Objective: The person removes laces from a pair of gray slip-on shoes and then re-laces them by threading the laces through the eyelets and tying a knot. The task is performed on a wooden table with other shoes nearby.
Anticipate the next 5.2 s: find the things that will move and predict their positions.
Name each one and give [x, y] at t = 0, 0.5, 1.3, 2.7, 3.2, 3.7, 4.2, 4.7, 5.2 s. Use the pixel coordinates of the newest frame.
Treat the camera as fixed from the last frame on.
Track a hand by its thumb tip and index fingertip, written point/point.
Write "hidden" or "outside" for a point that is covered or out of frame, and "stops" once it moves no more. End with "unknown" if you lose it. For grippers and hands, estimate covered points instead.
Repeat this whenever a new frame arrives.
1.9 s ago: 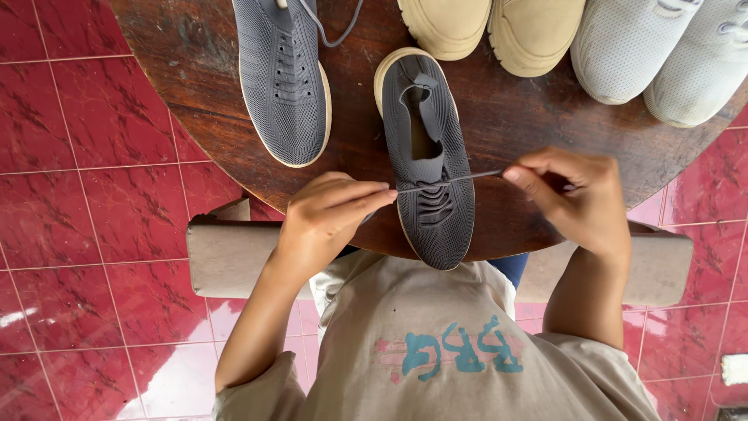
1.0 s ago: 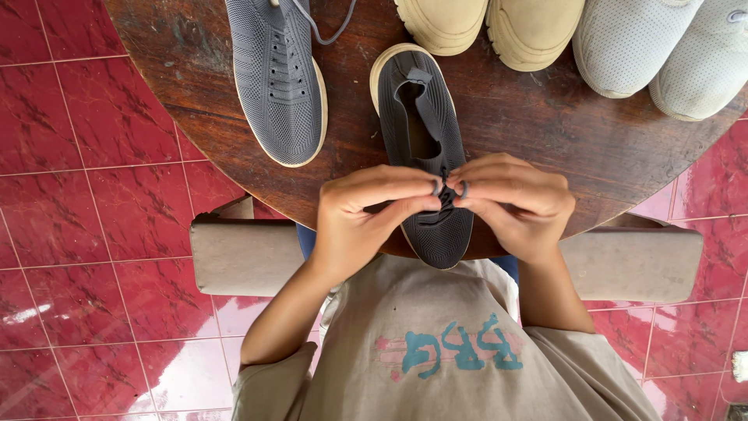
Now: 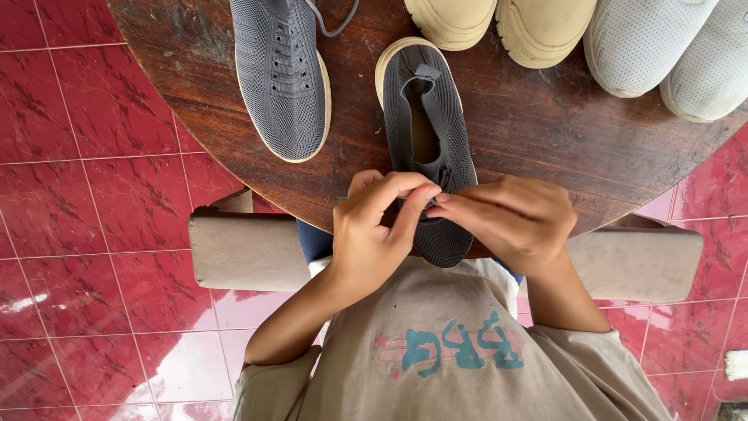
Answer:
gray knit shoe: [427, 150] [421, 152] [426, 152] outside outside stops
gray knit shoe: [282, 68] [282, 68] [282, 68] [277, 129] [402, 142] [477, 132] [498, 134] stops
gray shoelace: [439, 196] [432, 195] outside stops
gray shoelace: [330, 33] [330, 33] [330, 33] [213, 180] [321, 156] [391, 130] [441, 150] [420, 138] [498, 221]
left hand: [429, 189]/[429, 182] [411, 215]/[425, 179] [387, 186]/[377, 149] [307, 131]/[290, 132] [450, 139]/[431, 137] [509, 174]/[505, 143] [466, 193]/[478, 171] [248, 92]/[265, 134] [438, 171]/[473, 143]
right hand: [440, 215]/[447, 198] [440, 212]/[444, 195] [485, 183]/[490, 164] [413, 2]/[415, 10] [477, 142]/[482, 131] [499, 189]/[508, 164] [476, 238]/[484, 203] [630, 192]/[630, 184] [725, 254]/[721, 253]

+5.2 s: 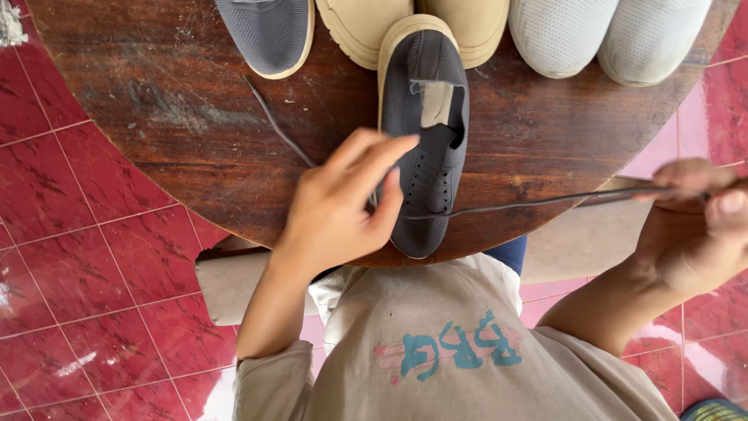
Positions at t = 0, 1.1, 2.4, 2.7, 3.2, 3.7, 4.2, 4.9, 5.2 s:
gray knit shoe: [422, 138] [421, 146] [442, 179] [443, 179] [430, 180] [431, 178] [433, 178] [427, 167] [427, 156]
gray shoelace: [467, 212] [403, 251] [443, 249] [439, 245] [438, 249] [431, 249] [428, 248] [437, 247] [432, 241]
left hand: [387, 180]/[406, 148] [449, 194]/[435, 171] [472, 186]/[456, 192] [472, 189]/[464, 200] [453, 181]/[446, 190] [458, 188]/[427, 200] [458, 190]/[416, 199] [456, 163]/[433, 181] [448, 134]/[408, 161]
right hand: [719, 195]/[714, 194] [468, 215]/[468, 206] [507, 199]/[508, 190] [503, 191]/[507, 187] [503, 198]/[509, 182] [500, 189]/[494, 175] [488, 204]/[497, 203] [520, 191]/[518, 182] [514, 173]/[503, 168]

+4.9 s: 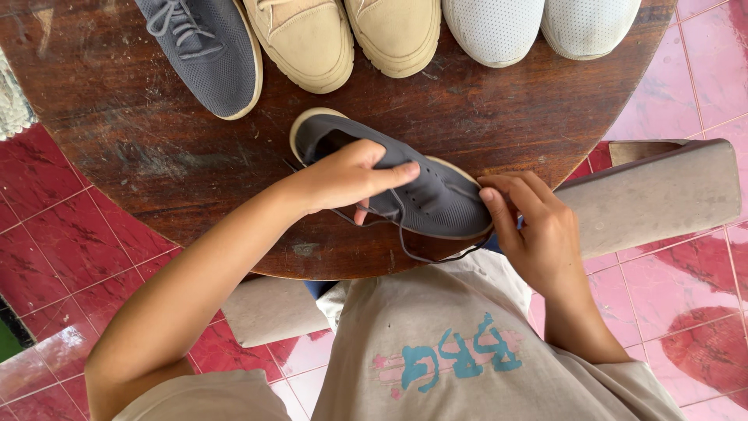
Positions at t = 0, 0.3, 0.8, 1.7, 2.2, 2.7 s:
gray knit shoe: [393, 178] [388, 168] [382, 157] [362, 161] [374, 164] [371, 162]
gray shoelace: [414, 255] [416, 248] [392, 206] [366, 211] [345, 199] [385, 253]
left hand: [417, 170]/[403, 190] [403, 144]/[372, 175] [328, 135]/[353, 157] [306, 157]/[335, 160] [270, 198]/[289, 176] [493, 311]/[428, 305]
right hand: [487, 189]/[485, 180] [486, 170]/[476, 166] [525, 137]/[521, 127] [450, 155]/[453, 140] [469, 149]/[472, 130] [422, 257]/[425, 274]

